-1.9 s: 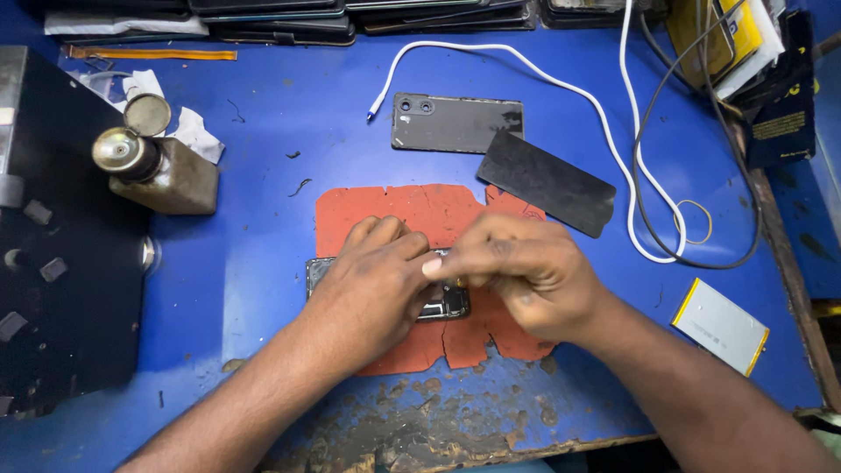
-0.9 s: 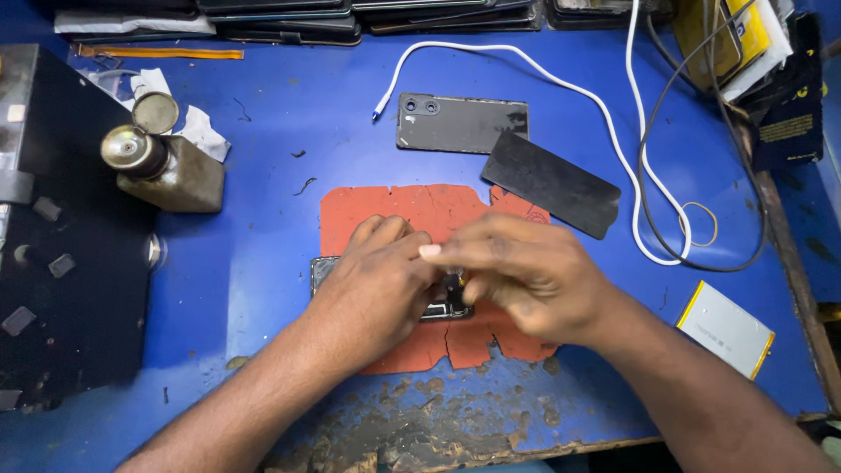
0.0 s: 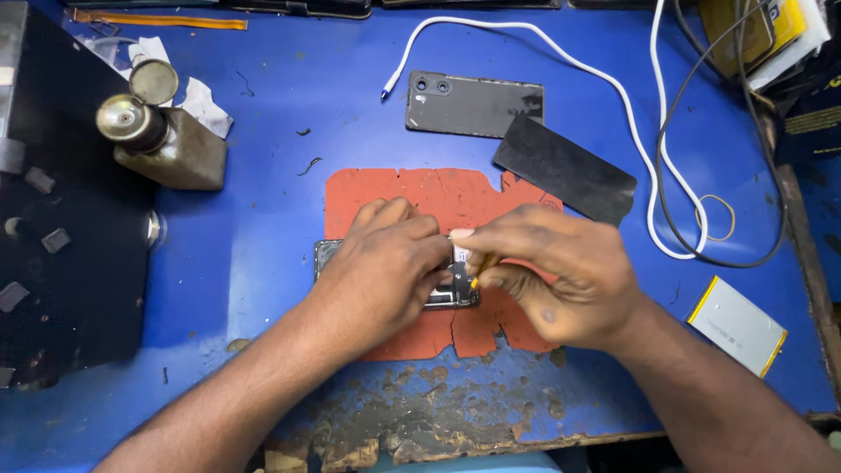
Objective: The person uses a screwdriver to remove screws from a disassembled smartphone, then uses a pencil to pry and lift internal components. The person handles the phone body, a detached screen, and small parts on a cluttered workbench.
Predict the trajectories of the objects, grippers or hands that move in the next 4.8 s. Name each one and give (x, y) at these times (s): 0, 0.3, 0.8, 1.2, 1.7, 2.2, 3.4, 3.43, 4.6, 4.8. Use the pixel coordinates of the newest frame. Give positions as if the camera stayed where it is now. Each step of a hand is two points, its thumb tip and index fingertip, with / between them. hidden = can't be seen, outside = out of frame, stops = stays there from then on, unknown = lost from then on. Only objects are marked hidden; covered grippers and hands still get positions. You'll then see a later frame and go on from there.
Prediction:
gold precision screwdriver: (476, 279) (468, 284) hidden hidden hidden (466, 287) (484, 262) (487, 259) (487, 266) (487, 267)
right hand: (478, 277)/(465, 237) (471, 284)/(452, 252) (483, 319)/(438, 315) (478, 293)/(435, 284) (491, 293)/(437, 283) (477, 298)/(441, 273) (477, 272)/(463, 224) (480, 270)/(467, 221) (478, 282)/(458, 246) (477, 283)/(457, 247)

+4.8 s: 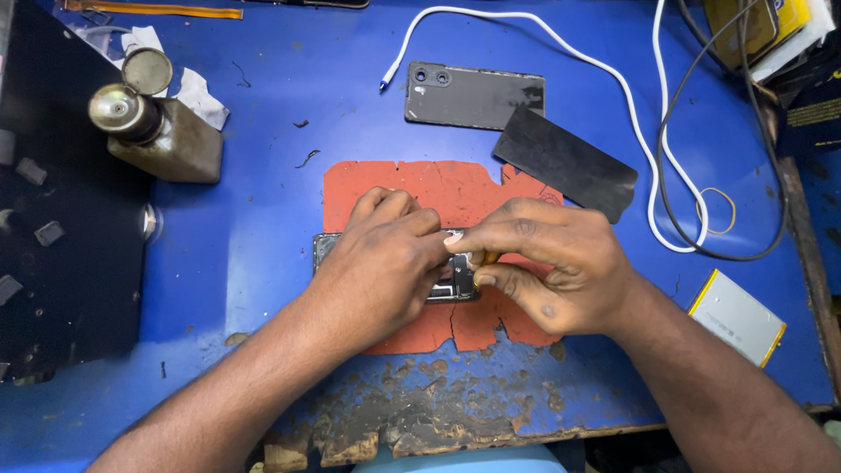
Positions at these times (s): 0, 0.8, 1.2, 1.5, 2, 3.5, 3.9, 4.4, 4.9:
gold precision screwdriver: (488, 260) hidden hidden hidden hidden (569, 174) (561, 192) (552, 211) (544, 228)
left hand: (439, 268)/(445, 254) (432, 271)/(440, 258) (431, 272)/(438, 259) (435, 273)/(439, 259) (428, 269)/(439, 258) (430, 213)/(424, 210) (477, 89)/(464, 85) (501, 77)/(469, 70) (432, 256)/(416, 226)
right hand: (477, 276)/(458, 239) (499, 294)/(452, 305) (487, 288)/(447, 288) (505, 292)/(454, 291) (495, 290)/(453, 284) (556, 169)/(557, 118) (524, 227)/(497, 209) (524, 227)/(498, 206) (532, 196)/(527, 169)

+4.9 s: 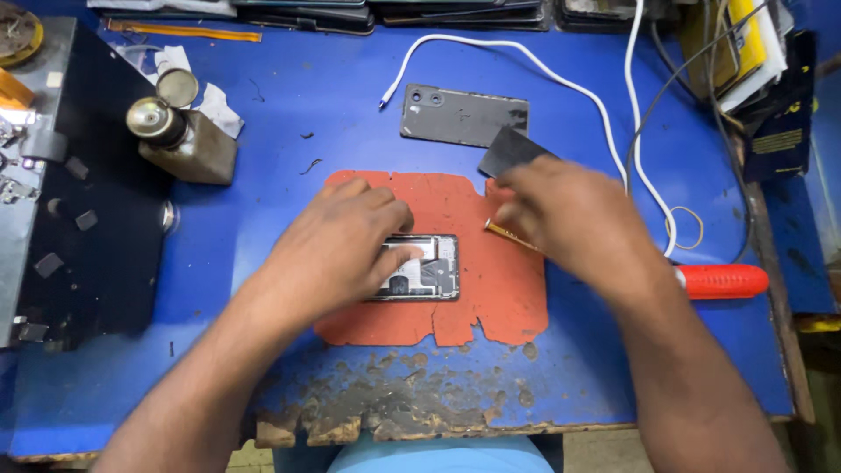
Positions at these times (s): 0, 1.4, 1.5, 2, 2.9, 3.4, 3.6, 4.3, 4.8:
flat black screen panel: (519, 156) (559, 163) (561, 177) stops
left hand: (416, 257)/(403, 230) (414, 312)/(408, 239) (412, 311)/(407, 241) (412, 310)/(407, 242) (422, 299)/(420, 246) (420, 308)/(427, 244) stops
right hand: (509, 208)/(505, 183) (572, 165)/(574, 135) (522, 195)/(514, 182) (463, 255)/(453, 235) (458, 258)/(456, 237) (467, 249)/(464, 242) (472, 249)/(467, 242) (463, 266)/(461, 250) (472, 258)/(460, 246)

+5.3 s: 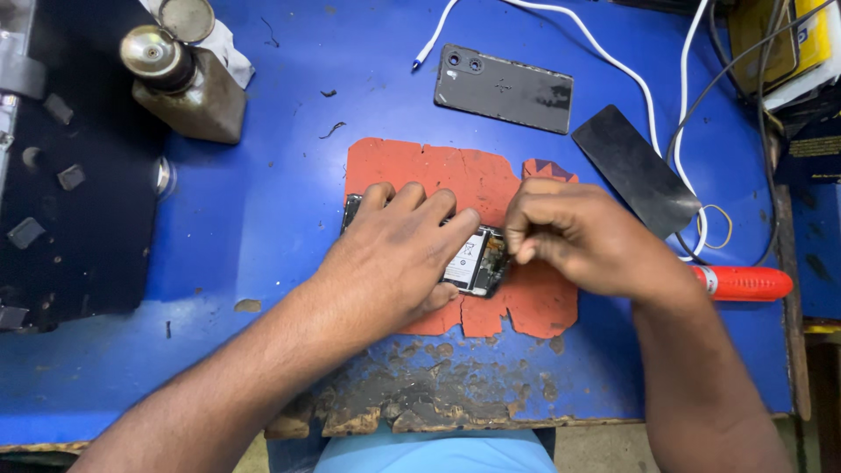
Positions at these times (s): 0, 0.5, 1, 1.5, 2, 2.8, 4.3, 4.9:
opened smartphone body: (424, 247) (425, 247) (424, 248) (423, 247) (412, 244) (410, 243) (411, 245) (441, 271)
small black speaker cover module: (504, 268) (524, 267) (527, 181) (515, 188) (517, 182) stops
left hand: (446, 299)/(466, 226) (444, 300)/(459, 225) (446, 299)/(456, 228) (448, 302)/(453, 230) (450, 303)/(446, 218) (448, 301)/(437, 225) (445, 275)/(443, 213) (462, 204)/(464, 199)
right hand: (524, 248)/(522, 242) (544, 240)/(549, 234) (555, 168)/(555, 162) (538, 173)/(545, 159) (512, 230)/(485, 204) (511, 230)/(482, 202) (503, 227)/(490, 210) (484, 255)/(460, 241)

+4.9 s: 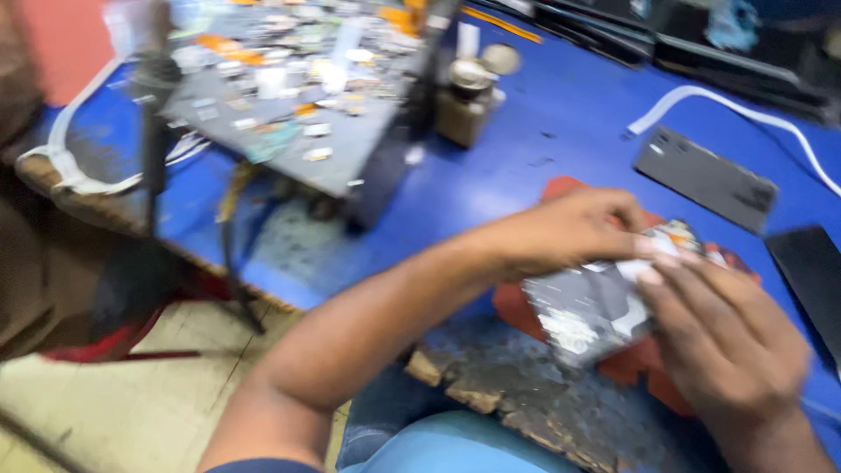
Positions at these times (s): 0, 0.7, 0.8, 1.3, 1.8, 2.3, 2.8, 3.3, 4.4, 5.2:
opened smartphone body: (611, 296) (579, 175) (548, 148) (339, 59) (282, 48) (295, 49) (260, 35) (248, 32) (793, 254) (831, 232)
thin metal ejector pin: hidden hidden hidden (207, 152) (208, 134) (205, 130) (185, 135) (190, 135) hidden hidden
left hand: (653, 246)/(648, 247) (236, 190)/(242, 171) (244, 200)/(256, 175) (190, 153)/(190, 134) (200, 138)/(199, 136) (200, 138)/(200, 139) (183, 142)/(177, 147) (188, 148)/(185, 147) (612, 248)/(624, 241) (669, 235)/(681, 229)
right hand: (664, 293)/(650, 271) (606, 205)/(582, 212) (574, 187)/(543, 184) (350, 87)/(339, 79) (288, 80)/(282, 62) (307, 74)/(302, 78) (242, 100)/(273, 59) (228, 112)/(267, 63) (681, 276)/(729, 257) (738, 255)/(780, 240)

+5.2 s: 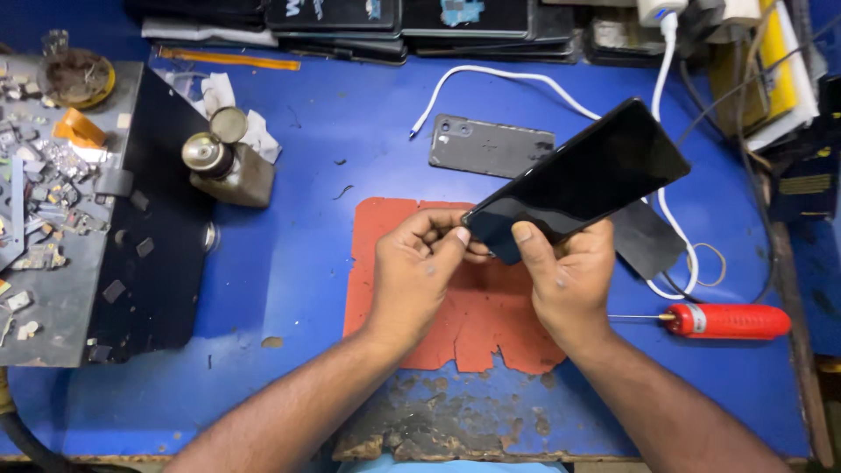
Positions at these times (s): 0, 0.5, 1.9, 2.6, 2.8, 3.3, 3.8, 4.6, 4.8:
opened smartphone body: (577, 181) (577, 187) (574, 171) (681, 127) (663, 129) (562, 150) (383, 192) (469, 249) (481, 262)
small SIM card tray: hidden hidden (476, 226) (472, 189) (471, 179) (469, 155) stops
left hand: (464, 228)/(474, 217) (464, 232)/(471, 225) (465, 227)/(473, 230) (469, 153)/(469, 151) (468, 149)/(467, 149) (485, 204)/(483, 163) (412, 229)/(423, 192) (403, 291)/(385, 266) outside
right hand: (522, 225)/(548, 199) (514, 234)/(537, 207) (530, 209)/(554, 179) (613, 163)/(655, 133) (597, 171)/(636, 135) (527, 208)/(550, 188) (568, 185)/(562, 179) (527, 245)/(516, 216) (509, 263)/(497, 223)

